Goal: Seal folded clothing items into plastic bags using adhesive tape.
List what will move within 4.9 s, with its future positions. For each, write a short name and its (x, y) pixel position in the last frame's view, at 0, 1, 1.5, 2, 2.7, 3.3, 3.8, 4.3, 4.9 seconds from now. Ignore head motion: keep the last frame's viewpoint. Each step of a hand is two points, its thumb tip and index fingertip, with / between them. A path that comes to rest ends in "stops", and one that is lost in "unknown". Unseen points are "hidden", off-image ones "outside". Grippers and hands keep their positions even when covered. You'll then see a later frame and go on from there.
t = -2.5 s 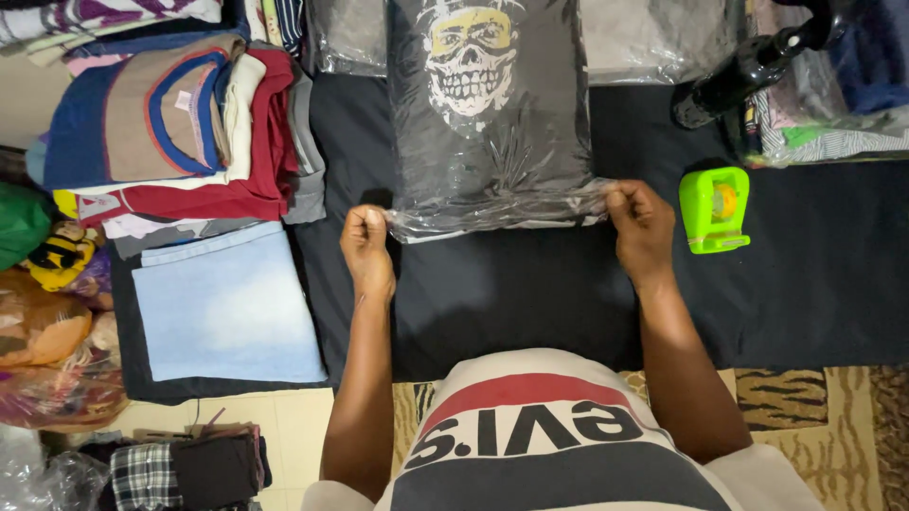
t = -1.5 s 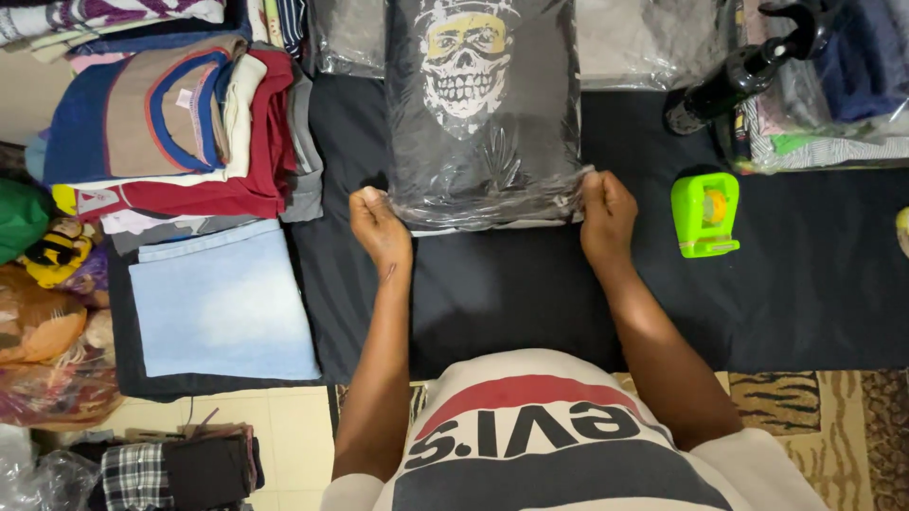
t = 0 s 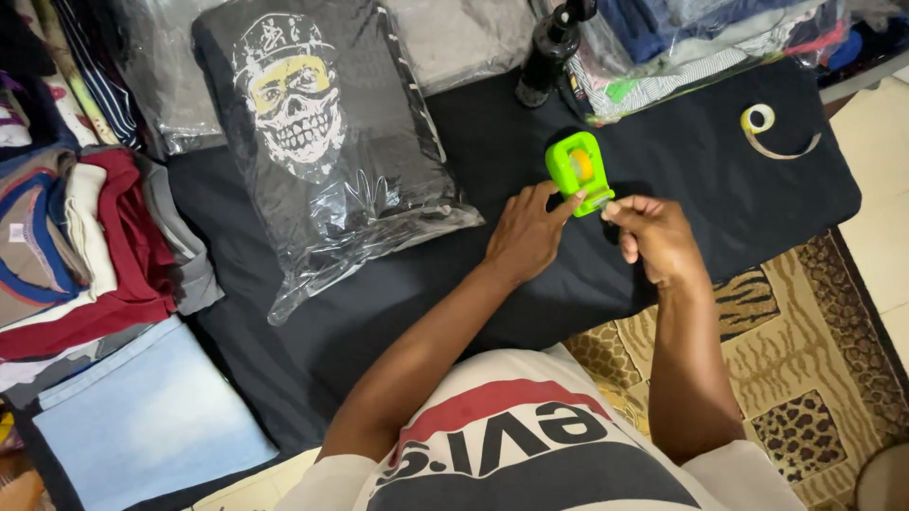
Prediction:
clear plastic bag of folded shirts: (324, 142) (324, 142) (324, 142) (324, 142) (345, 145) (340, 142) stops
small strip of clear tape: (604, 207) (547, 251) (537, 241) (539, 239) (496, 197) (472, 171) (462, 165) hidden hidden
left hand: (562, 217)/(579, 201) (546, 251)/(548, 252) (518, 231)/(524, 228) (524, 249)/(522, 232) (473, 177)/(459, 180) (467, 177)/(458, 177) (465, 171)/(450, 163) (457, 166)/(452, 161) (493, 157)/(501, 152)
right hand: (608, 207)/(609, 213) (554, 262)/(546, 256) (558, 251)/(552, 244) (555, 242)/(557, 236) (510, 201)/(517, 190) (479, 179)/(482, 169) (466, 173)/(467, 164) (460, 162)/(459, 148) (606, 177)/(601, 167)

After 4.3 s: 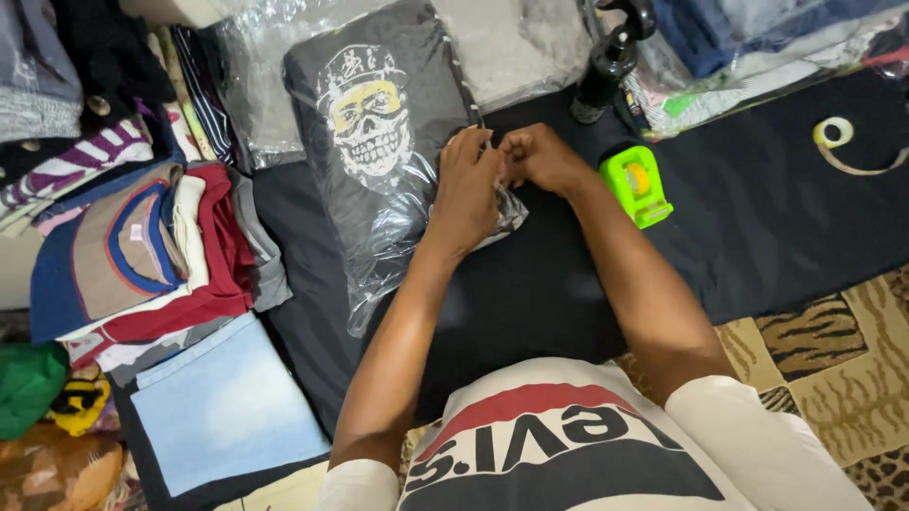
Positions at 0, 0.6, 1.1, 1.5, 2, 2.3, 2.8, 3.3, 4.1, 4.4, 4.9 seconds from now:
clear plastic bag of folded shirts: (391, 149) (394, 151) (393, 162) (393, 162) (393, 162) (393, 162) (393, 162) (393, 162) (384, 159) (386, 152) (418, 136)
small strip of clear tape: hidden hidden hidden (654, 227) (647, 241) (633, 242) (553, 266) (485, 278) (372, 248) (330, 236) (349, 228)
left hand: (500, 178)/(496, 174) (535, 170)/(542, 165) (605, 238)/(625, 217) (604, 241)/(624, 224) (602, 241)/(625, 220) (599, 238)/(605, 211) (555, 271)/(553, 268) (472, 286)/(474, 287) (392, 301)/(376, 275) (390, 292)/(389, 285) (404, 250)/(399, 249)
right hand: (502, 178)/(501, 164) (646, 192)/(640, 183) (650, 210)/(647, 214) (663, 225)/(662, 232) (653, 240)/(654, 245) (641, 248)/(637, 250) (569, 276)/(561, 273) (507, 278)/(501, 261) (383, 260)/(348, 217) (396, 273)/(337, 231) (359, 237)/(354, 225)

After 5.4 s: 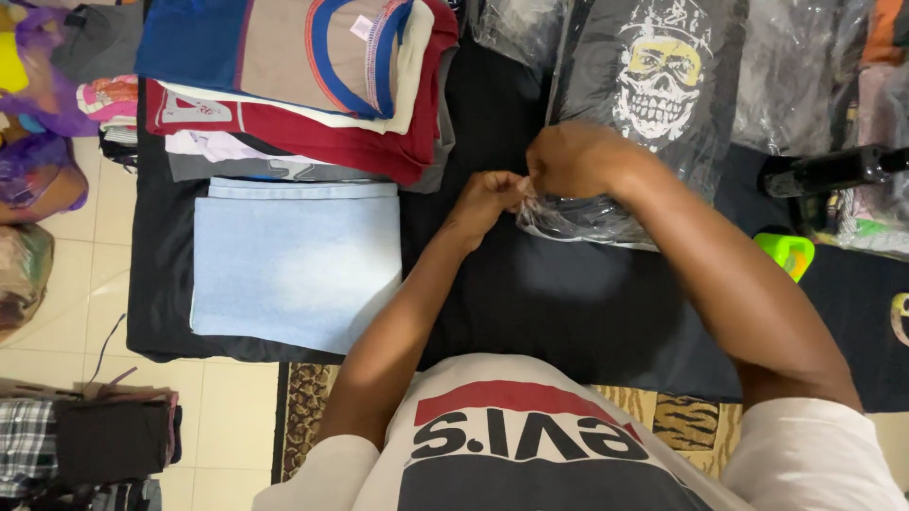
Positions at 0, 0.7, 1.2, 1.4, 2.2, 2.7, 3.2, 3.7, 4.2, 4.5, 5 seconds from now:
clear plastic bag of folded shirts: (646, 116) (642, 111) (643, 111) (639, 110) (640, 128) (643, 145) (666, 246) (665, 263) (659, 243) (640, 226) (636, 227)
left hand: (532, 184)/(532, 191) (532, 191)/(530, 190) (526, 196)/(520, 185) (522, 190)/(518, 173) (544, 123)/(543, 123) (611, 135)/(589, 105) (592, 250)/(613, 190) (633, 316)/(674, 309) (570, 266)/(597, 260) (552, 217)/(552, 188) (624, 275)/(595, 211)
right hand: (537, 182)/(550, 184) (537, 173)/(548, 167) (538, 177)/(552, 159) (537, 167)/(549, 152) (745, 89)/(736, 88) (714, 123)/(731, 112) (703, 237)/(722, 208) (768, 332)/(729, 290) (791, 343)/(756, 324) (663, 344)/(684, 305) (627, 237)/(634, 179)

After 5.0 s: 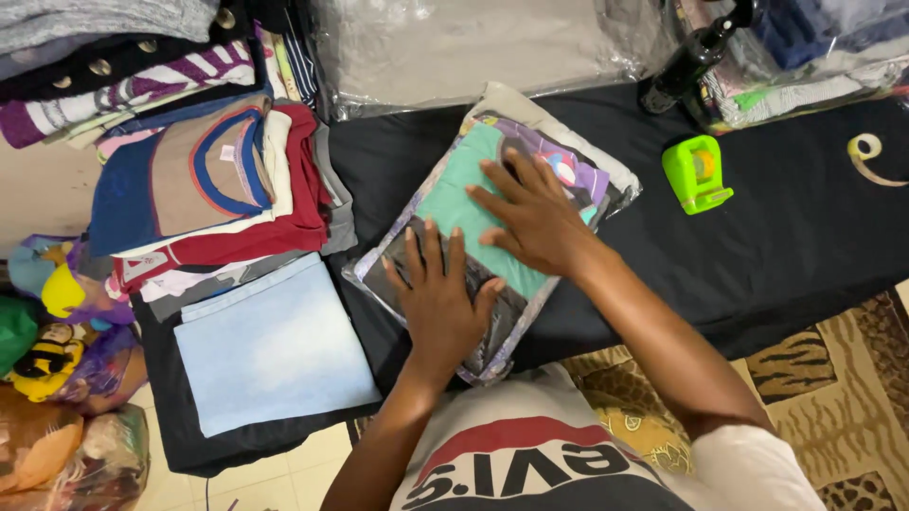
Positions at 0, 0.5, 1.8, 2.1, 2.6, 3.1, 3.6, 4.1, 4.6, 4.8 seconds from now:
clear plastic bag of folded shirts: (490, 231) (479, 227) (469, 261) (454, 254) outside outside outside outside outside outside
left hand: (503, 277)/(457, 231) (428, 258)/(377, 221) (349, 273)/(375, 270) (285, 307)/(293, 293) outside outside outside outside outside outside
right hand: (484, 245)/(476, 189) (555, 153)/(564, 127) (584, 236)/(562, 217) (662, 229)/(617, 190) outside outside outside outside outside outside

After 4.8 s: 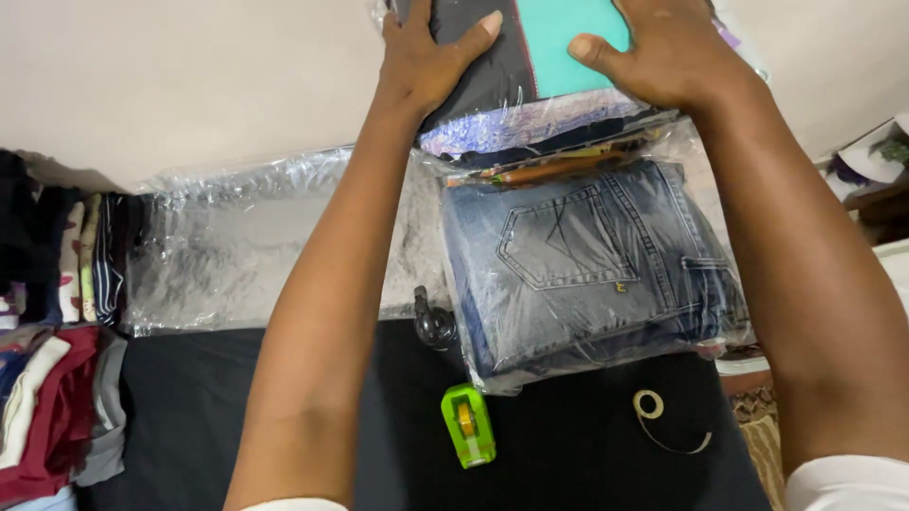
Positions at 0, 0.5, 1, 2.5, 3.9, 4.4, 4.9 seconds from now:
clear plastic bag of folded shirts: (554, 60) (550, 81) (519, 151) hidden hidden hidden hidden
blue nautical print shorts: hidden hidden hidden hidden outside outside (184, 452)
left hand: (493, 31)/outside (487, 57)/(443, 23) (391, 156)/(382, 141) (135, 483)/(138, 463) outside outside outside
right hand: (578, 47)/outside (564, 72)/(592, 18) (613, 172)/(621, 156) (360, 408)/(365, 392) outside/(19, 221) outside (271, 381)/(273, 358)

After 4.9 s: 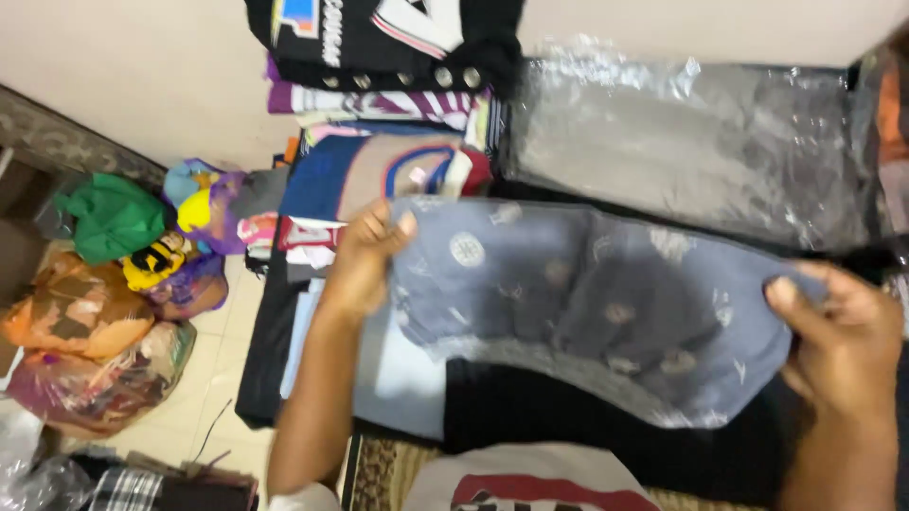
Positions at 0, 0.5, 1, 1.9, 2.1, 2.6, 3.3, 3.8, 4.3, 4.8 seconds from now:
blue nautical print shorts: (589, 305) (689, 364) (697, 325) (644, 352) (658, 356) (650, 382) (652, 386) (638, 377) stops
black spray bottle: (880, 299) (880, 299) (880, 299) (880, 299) (880, 299) (880, 299) (834, 254) (682, 282) (671, 276) (715, 285)
left hand: (413, 227)/(419, 210) (535, 289)/(547, 283) (538, 296)/(542, 284) (522, 341)/(505, 305) (599, 343)/(579, 303) (605, 355)/(593, 307) (580, 319)/(590, 299) (570, 309)/(579, 303) (566, 317)/(572, 325) (566, 310)/(580, 303)
right hand: (779, 295)/(785, 273) (859, 386)/(862, 375) (869, 394)/(881, 377) (739, 417)/(780, 393) (691, 379)/(736, 349) (862, 364)/outside (829, 260)/(834, 234) (631, 276)/(624, 269) (579, 298)/(580, 286) (622, 299)/(624, 284)

